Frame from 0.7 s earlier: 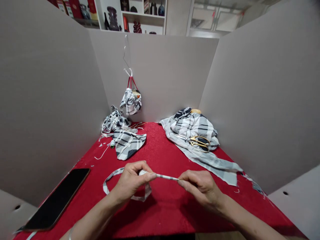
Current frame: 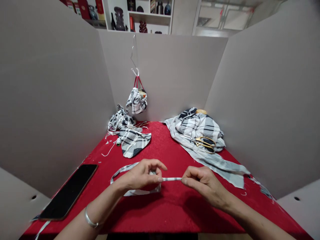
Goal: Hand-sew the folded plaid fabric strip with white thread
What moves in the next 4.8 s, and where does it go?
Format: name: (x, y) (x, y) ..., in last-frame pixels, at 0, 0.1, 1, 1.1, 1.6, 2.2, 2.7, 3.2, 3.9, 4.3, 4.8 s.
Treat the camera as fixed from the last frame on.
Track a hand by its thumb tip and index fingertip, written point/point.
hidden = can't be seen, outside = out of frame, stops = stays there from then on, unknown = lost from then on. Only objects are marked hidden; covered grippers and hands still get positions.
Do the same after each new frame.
folded plaid fabric strip: (156, 189) (142, 189) (155, 195) (155, 195) (154, 203) (152, 204) (155, 191) (156, 183) (154, 182) (154, 178) (157, 180)
left hand: (166, 179)/(166, 173) (165, 180)/(168, 180) (163, 173)/(169, 178) (167, 173)/(169, 180) (163, 179)/(163, 182) (164, 178)/(162, 183) (162, 166)/(157, 166) (160, 155)/(161, 157) (157, 155)/(158, 155) (163, 153)/(164, 156) (160, 158)/(161, 160)
right hand: (183, 178)/(187, 187) (183, 177)/(187, 186) (189, 175)/(195, 183) (186, 179)/(192, 186) (181, 183)/(187, 192) (176, 180)/(181, 189) (168, 169)/(171, 173) (176, 153)/(176, 156) (169, 157)/(170, 159) stops

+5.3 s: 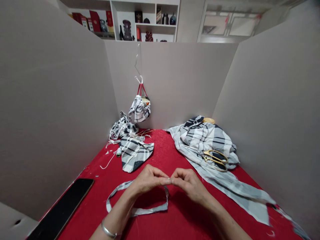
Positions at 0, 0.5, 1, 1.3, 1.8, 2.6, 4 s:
folded plaid fabric strip: (160, 209) (160, 205) (160, 204) (160, 204) (160, 204) (158, 201) (158, 205)
left hand: (170, 180)/(170, 182) (164, 174)/(163, 177) (162, 169)/(160, 173) (161, 168)/(159, 172) (163, 170)/(161, 174) (159, 170)/(158, 174) (162, 169)/(160, 177)
right hand: (172, 179)/(174, 185) (182, 168)/(177, 162) (177, 169)/(172, 164) (176, 173)/(174, 160) (174, 174)/(175, 173) (176, 178)/(175, 169) (176, 173)/(173, 178)

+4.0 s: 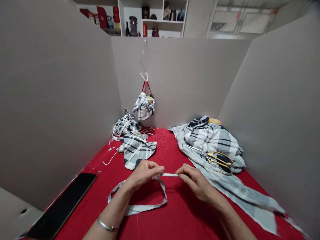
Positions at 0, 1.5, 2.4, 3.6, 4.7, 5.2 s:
folded plaid fabric strip: (159, 205) (160, 204) (163, 211) (165, 196) (165, 199) (166, 199)
left hand: (164, 169)/(163, 176) (165, 173)/(167, 177) (171, 184)/(167, 192) (178, 178)/(179, 183) (175, 175)/(173, 179) (176, 176)/(175, 181)
right hand: (179, 173)/(176, 178) (177, 180)/(173, 184) (181, 173)/(178, 172) (179, 176)/(178, 176) (192, 191)/(187, 187) (177, 176)/(176, 183)

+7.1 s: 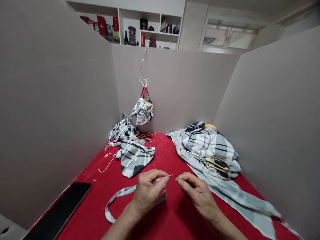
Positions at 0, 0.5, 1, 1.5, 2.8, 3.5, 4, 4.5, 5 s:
folded plaid fabric strip: (162, 198) (132, 187) (166, 201) (168, 201) (168, 208) (168, 209) (169, 209) (166, 206) (165, 203)
sewing needle with white thread: (177, 179) (180, 172) (178, 176) (176, 180) (179, 180) (177, 184) (178, 183) (178, 178) (175, 184)
left hand: (168, 177)/(170, 180) (170, 182)/(175, 183) (172, 179)/(172, 183) (175, 186)/(175, 183) (176, 184)/(176, 188) (175, 184)/(177, 191) (177, 185)/(178, 190) (170, 177)/(171, 181) (168, 175)/(169, 178)
right hand: (179, 181)/(177, 186) (181, 179)/(177, 177) (184, 176)/(181, 177) (177, 179)/(176, 185) (183, 179)/(176, 180) (179, 183)/(179, 191) (181, 182)/(179, 190) (183, 179)/(178, 179) (178, 186)/(177, 192)

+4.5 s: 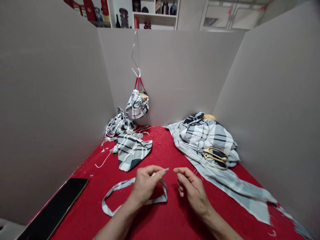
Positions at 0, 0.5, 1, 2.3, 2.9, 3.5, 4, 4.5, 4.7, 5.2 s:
folded plaid fabric strip: (161, 199) (160, 196) (160, 194) (161, 193) (161, 193) (161, 192) (162, 193) (130, 182) (130, 182) (163, 194)
sewing needle with white thread: (174, 171) (170, 177) stops
left hand: (165, 170)/(166, 174) (163, 169)/(165, 171) (164, 172)/(166, 174) (164, 174)/(167, 175) (164, 174)/(167, 175) (164, 174)/(168, 176) (164, 176)/(168, 179) (165, 175)/(168, 180) (167, 177)/(170, 183) (166, 175)/(170, 175)
right hand: (178, 172)/(173, 172) (172, 180)/(172, 185) (172, 181)/(169, 183) (173, 183)/(170, 187) (173, 182)/(170, 187) (173, 182)/(169, 187) (172, 185)/(165, 175) (173, 183)/(166, 176) stops

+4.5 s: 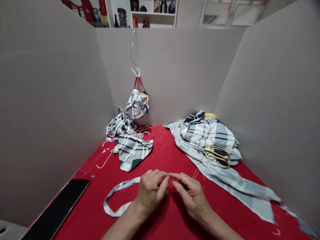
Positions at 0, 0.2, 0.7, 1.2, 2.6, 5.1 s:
folded plaid fabric strip: (131, 182) (131, 182) (165, 194) (131, 182) (160, 206) (154, 203)
sewing needle with white thread: (169, 175) (170, 176) (170, 174) (174, 170) (181, 173) (237, 189)
left hand: (166, 175)/(169, 180) (168, 177)/(171, 182) (167, 175)/(171, 174) (173, 183)/(176, 188) (169, 177)/(167, 181) (163, 169)/(163, 172)
right hand: (174, 182)/(167, 175) (175, 182)/(169, 178) (174, 181)/(169, 176) (179, 173)/(174, 175) (188, 170)/(186, 165) (238, 193)/(234, 189)

